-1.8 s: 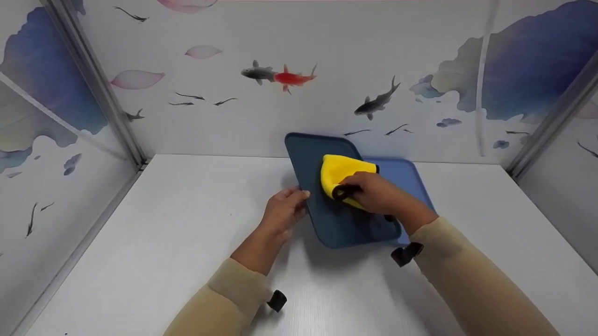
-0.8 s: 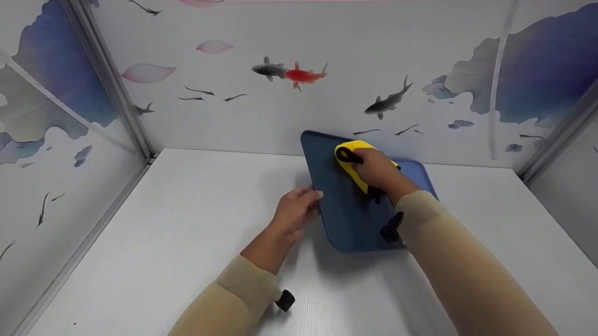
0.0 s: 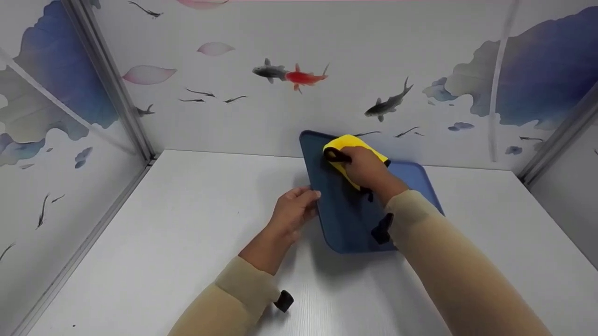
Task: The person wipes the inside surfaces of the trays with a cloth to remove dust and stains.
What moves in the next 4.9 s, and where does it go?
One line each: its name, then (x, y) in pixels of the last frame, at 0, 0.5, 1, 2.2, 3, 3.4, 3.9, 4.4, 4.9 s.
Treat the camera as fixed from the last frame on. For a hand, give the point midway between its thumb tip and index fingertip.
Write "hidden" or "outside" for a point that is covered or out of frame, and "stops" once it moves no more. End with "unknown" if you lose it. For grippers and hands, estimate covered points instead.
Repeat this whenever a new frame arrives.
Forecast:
yellow cloth with black trim: (353, 159) (334, 155) (331, 164) (341, 212) (363, 215) (370, 210) (377, 198) (374, 185) (371, 171)
right hand: (344, 163) (326, 168) (327, 182) (349, 239) (375, 242) (383, 237) (385, 220) (376, 204) (370, 187)

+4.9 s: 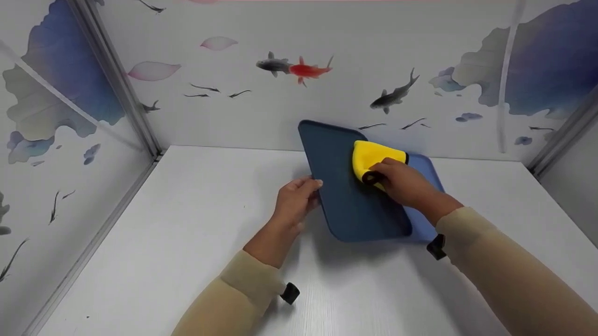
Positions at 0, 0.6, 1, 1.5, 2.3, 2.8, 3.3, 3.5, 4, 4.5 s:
dark teal tray: (352, 182) (361, 187) (364, 188) (364, 188) (363, 189) (355, 187) (352, 185) (351, 185) (347, 182) (340, 179)
yellow cloth with black trim: (377, 163) (380, 153) (381, 149) (381, 146) (355, 135) (337, 147) (340, 163) (343, 168) (344, 186) (343, 204)
left hand: (325, 181) (334, 184) (338, 186) (339, 187) (338, 187) (330, 182) (325, 182) (323, 182) (319, 179) (311, 177)
right hand: (375, 180) (373, 165) (374, 159) (373, 154) (348, 149) (337, 166) (341, 186) (344, 192) (347, 212) (351, 231)

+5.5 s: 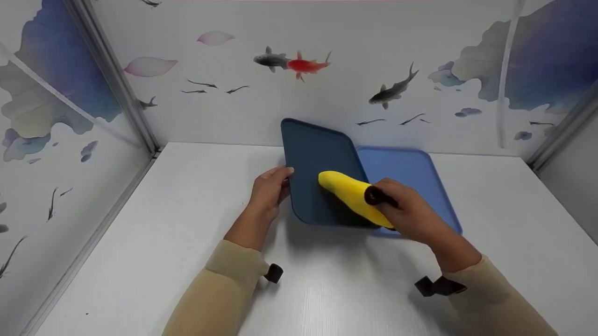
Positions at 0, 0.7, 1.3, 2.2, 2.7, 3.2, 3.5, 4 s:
dark teal tray: (326, 174) (315, 172) (310, 179) (313, 187) stops
yellow cloth with black trim: (356, 196) (389, 179) (413, 170) (417, 170) (433, 179) (470, 170) (488, 164) hidden
left hand: (297, 170) (283, 166) (281, 168) (278, 185) (276, 192) stops
right hand: (374, 203) (403, 168) (425, 158) (429, 158) (446, 167) (482, 159) (500, 155) unknown

